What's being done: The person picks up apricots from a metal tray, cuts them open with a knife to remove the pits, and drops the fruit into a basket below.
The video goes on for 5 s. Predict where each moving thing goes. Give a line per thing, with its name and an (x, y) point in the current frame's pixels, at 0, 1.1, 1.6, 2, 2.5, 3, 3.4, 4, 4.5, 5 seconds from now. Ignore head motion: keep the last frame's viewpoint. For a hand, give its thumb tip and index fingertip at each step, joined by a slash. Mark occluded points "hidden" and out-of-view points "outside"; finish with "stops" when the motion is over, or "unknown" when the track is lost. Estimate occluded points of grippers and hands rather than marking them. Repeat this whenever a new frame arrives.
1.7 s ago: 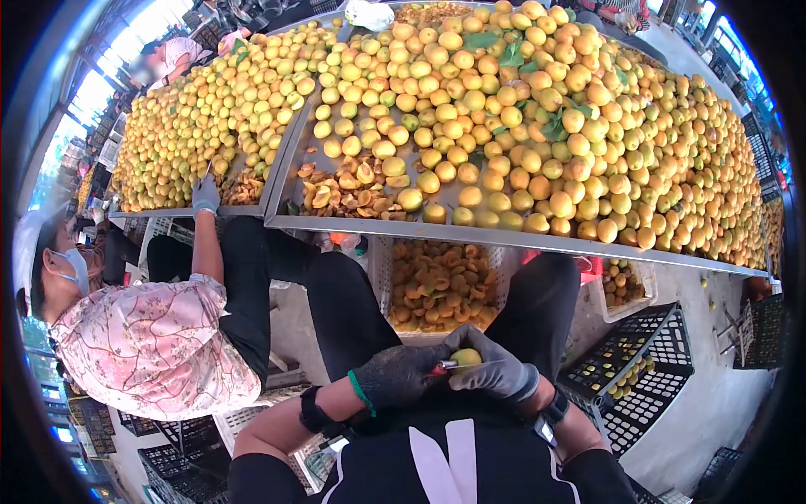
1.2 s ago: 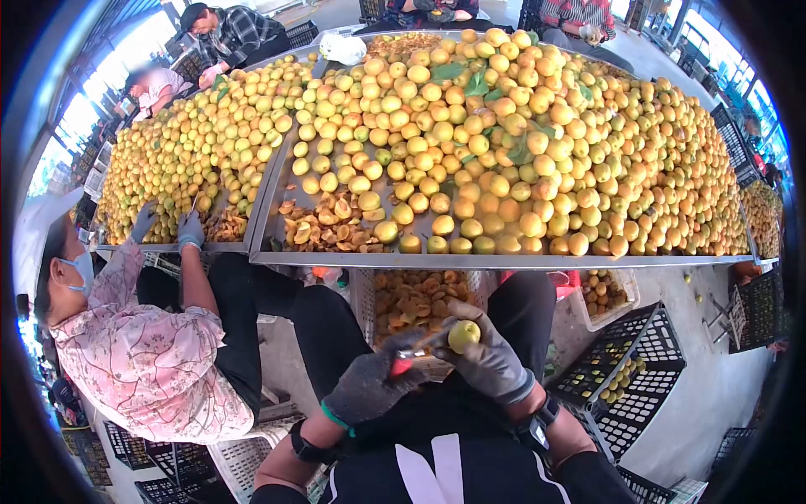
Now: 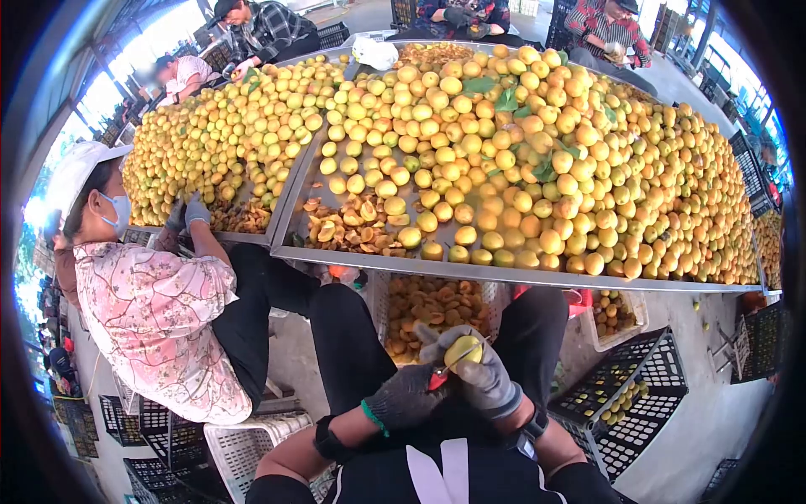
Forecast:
red-handled curved knife: (446, 369) (435, 364) (433, 360) (433, 359) (433, 358) (430, 351) (427, 346) (423, 337) (438, 333) (412, 331)
yellow apricot: (463, 353) (453, 343) (454, 346) (451, 361) (456, 348) (453, 362) (450, 362) (449, 345) (435, 350) (440, 380)
left hand: (451, 394)/(453, 368) (437, 379)/(435, 354) (423, 367)/(428, 332) (432, 390)/(444, 338) (434, 368)/(441, 337) (441, 375)/(460, 329) (445, 376)/(459, 337) (447, 367)/(441, 333) (449, 369)/(438, 315) (443, 350)/(446, 316)
right hand: (464, 377)/(443, 342) (438, 360)/(453, 314) (450, 354)/(446, 324) (443, 367)/(437, 357) (449, 361)/(448, 336) (437, 371)/(433, 353) (446, 370)/(443, 351) (459, 353)/(460, 312) (447, 354)/(443, 323) (447, 376)/(431, 360)

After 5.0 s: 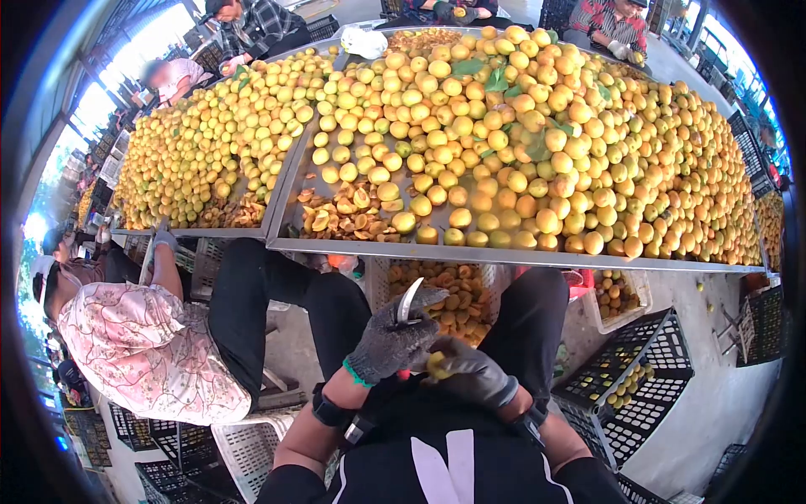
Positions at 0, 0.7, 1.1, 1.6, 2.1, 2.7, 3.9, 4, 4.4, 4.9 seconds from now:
red-handled curved knife: (404, 315) (380, 297) (354, 294) (349, 295) (394, 305) (437, 348) hidden hidden (438, 338) (422, 318)
yellow apricot: (437, 365) (434, 372) (447, 363) (448, 350) (457, 332) (459, 332) (451, 335) (452, 335) (458, 328) (461, 324)
left hand: (437, 334)/(439, 298) (399, 302)/(411, 298) (371, 297)/(378, 293) (375, 306)/(377, 299) (418, 311)/(407, 301) (439, 361)/(428, 341) (444, 371)/(437, 328) (450, 366)/(441, 327) (449, 348)/(448, 327) (435, 334)/(431, 317)
right hand: (444, 361)/(428, 345) (424, 390)/(418, 359) (440, 360)/(433, 345) (443, 356)/(439, 334) (475, 319)/(450, 315) (447, 359)/(450, 310) (440, 340)/(440, 305) (440, 344)/(441, 301) (468, 342)/(449, 299) (458, 325)/(454, 307)

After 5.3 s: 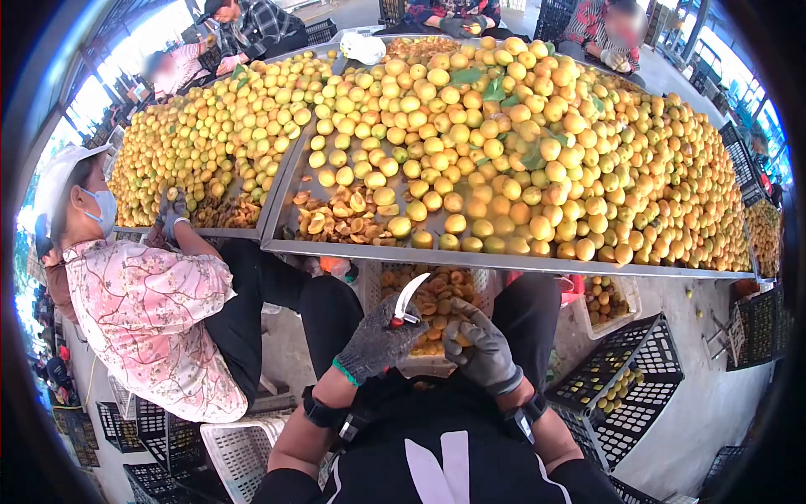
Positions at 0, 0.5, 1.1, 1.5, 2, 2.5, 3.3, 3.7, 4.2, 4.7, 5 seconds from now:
red-handled curved knife: (401, 312) (350, 314) (318, 316) (315, 294) (350, 278) (358, 274) (420, 323) (427, 330) (431, 332) (432, 348) (431, 333)
yellow apricot: (463, 338) (405, 276) hidden hidden hidden hidden hidden hidden hidden hidden hidden
yellow-green apricot: (399, 226) (399, 226) (399, 226) (399, 226) (399, 226) (389, 215) (444, 321) (449, 336) (449, 340) (453, 344) (456, 346)
left hand: (425, 331)/(417, 320) (380, 332)/(372, 320) (339, 330)/(336, 322) (333, 309)/(331, 294) (367, 293)/(364, 281) (371, 286)/(371, 281) (421, 341)/(418, 317) (425, 353)/(418, 316) (439, 363)/(430, 332) (449, 373)/(435, 339) (432, 355)/(421, 336)
right hand: (470, 322)/(453, 305) (402, 241)/(391, 246) (346, 195)/(347, 204) (413, 311)/(405, 304) (449, 241)/(439, 223) (399, 228)/(382, 215) (451, 325)/(439, 301) (433, 357)/(434, 326) (434, 345)/(433, 333) (449, 344)/(446, 340) (466, 332)/(453, 334)

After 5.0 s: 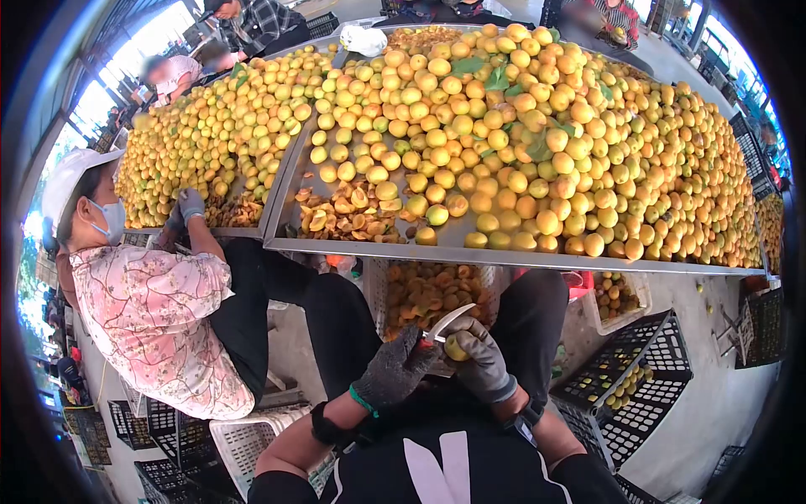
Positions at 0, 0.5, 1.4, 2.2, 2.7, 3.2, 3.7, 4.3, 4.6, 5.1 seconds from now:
red-handled curved knife: (432, 334) (439, 346) (438, 349) (417, 326) (425, 357) (428, 376) (434, 371) (430, 352) (426, 354) (432, 346)
yellow-green apricot: (457, 348) (458, 351) (454, 349) (450, 334) (467, 336) (455, 360) (458, 355) (447, 337) (443, 337) (447, 331)
left hand: (433, 356)/(422, 337) (441, 369)/(426, 344) (455, 377)/(450, 340) (437, 356)/(427, 338) (430, 369)/(416, 350) (426, 382)/(424, 360) (436, 387)/(436, 361) (429, 367)/(427, 336) (426, 362)/(424, 331) (425, 353)/(428, 322)
right hand: (466, 334)/(454, 335) (468, 329)/(453, 331) (457, 341)/(454, 327) (445, 343)/(443, 322) (470, 355)/(465, 313) (438, 387)/(445, 347) (429, 380)/(439, 340) (445, 347)/(434, 317) (450, 341)/(436, 317) (450, 333)/(437, 317)

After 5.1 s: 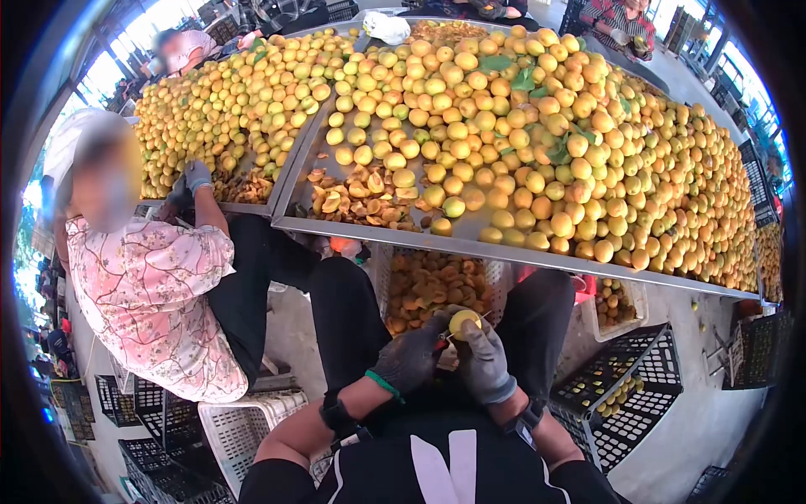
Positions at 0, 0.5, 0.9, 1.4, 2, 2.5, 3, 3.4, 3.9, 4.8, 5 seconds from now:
red-handled curved knife: (445, 339) (444, 334) (490, 324) (475, 329) hidden hidden (430, 319) (433, 313) (428, 292) (335, 268) (351, 278)
yellow-green apricot: (465, 324) (461, 322) (476, 329) (462, 332) (464, 361) (452, 354) (481, 337) (452, 334) (442, 361) (453, 328) (450, 342)
left hand: (437, 346)/(442, 315) (427, 341)/(435, 307) (442, 359)/(457, 306) (440, 350)/(448, 303) (439, 375)/(458, 336) (442, 373)/(457, 341) (449, 341)/(446, 327) (445, 339)/(440, 320) (445, 321)/(444, 303) (367, 260)/(374, 263) (382, 270)/(388, 269)
right hand: (469, 326)/(454, 309) (465, 323)/(449, 318) (466, 337)/(458, 326) (450, 341)/(449, 331) (444, 368)/(440, 361) (441, 384)/(436, 361) (494, 327)/(473, 319) (453, 330)/(447, 310) (435, 347)/(421, 336) (451, 325)/(439, 316) (471, 327)/(440, 324)

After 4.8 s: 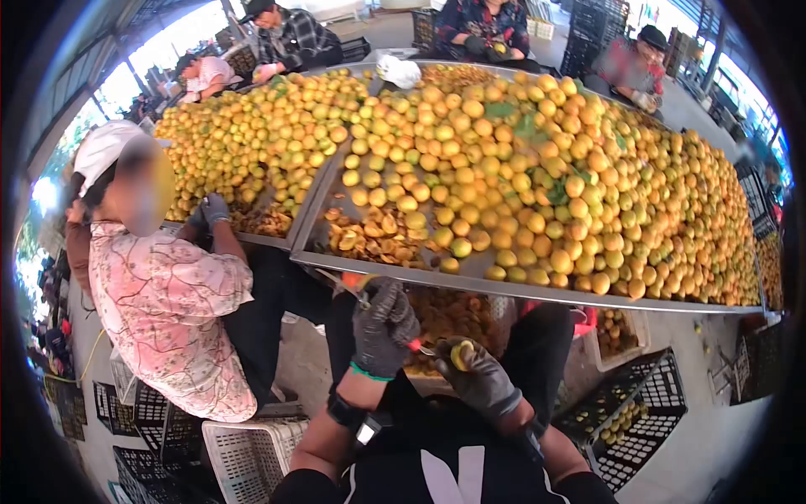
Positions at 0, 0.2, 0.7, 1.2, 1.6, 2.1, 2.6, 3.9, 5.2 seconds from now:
red-handled curved knife: (360, 297) (375, 306) (386, 317) (293, 331) (321, 307) (310, 302) (400, 249) (425, 254) (420, 297)
yellow-green apricot: (462, 355) (459, 367) (441, 382) hidden hidden hidden hidden (407, 303) (469, 367)
left hand: (388, 291)/(394, 294) (402, 300)/(407, 299) (415, 318)/(420, 315) (314, 326)/(315, 319) (330, 304)/(331, 291) (307, 312)/(314, 291) (343, 323)/(330, 316) (296, 286)/(294, 289) (441, 307)/(442, 303)
right hand: (460, 352)/(449, 345) (478, 353)/(450, 351) (449, 367)/(428, 365) (420, 362)/(411, 368) (366, 352)/(365, 349) (361, 324)/(368, 339) (376, 292)/(378, 308) (418, 286)/(409, 308) (475, 351)/(455, 349)

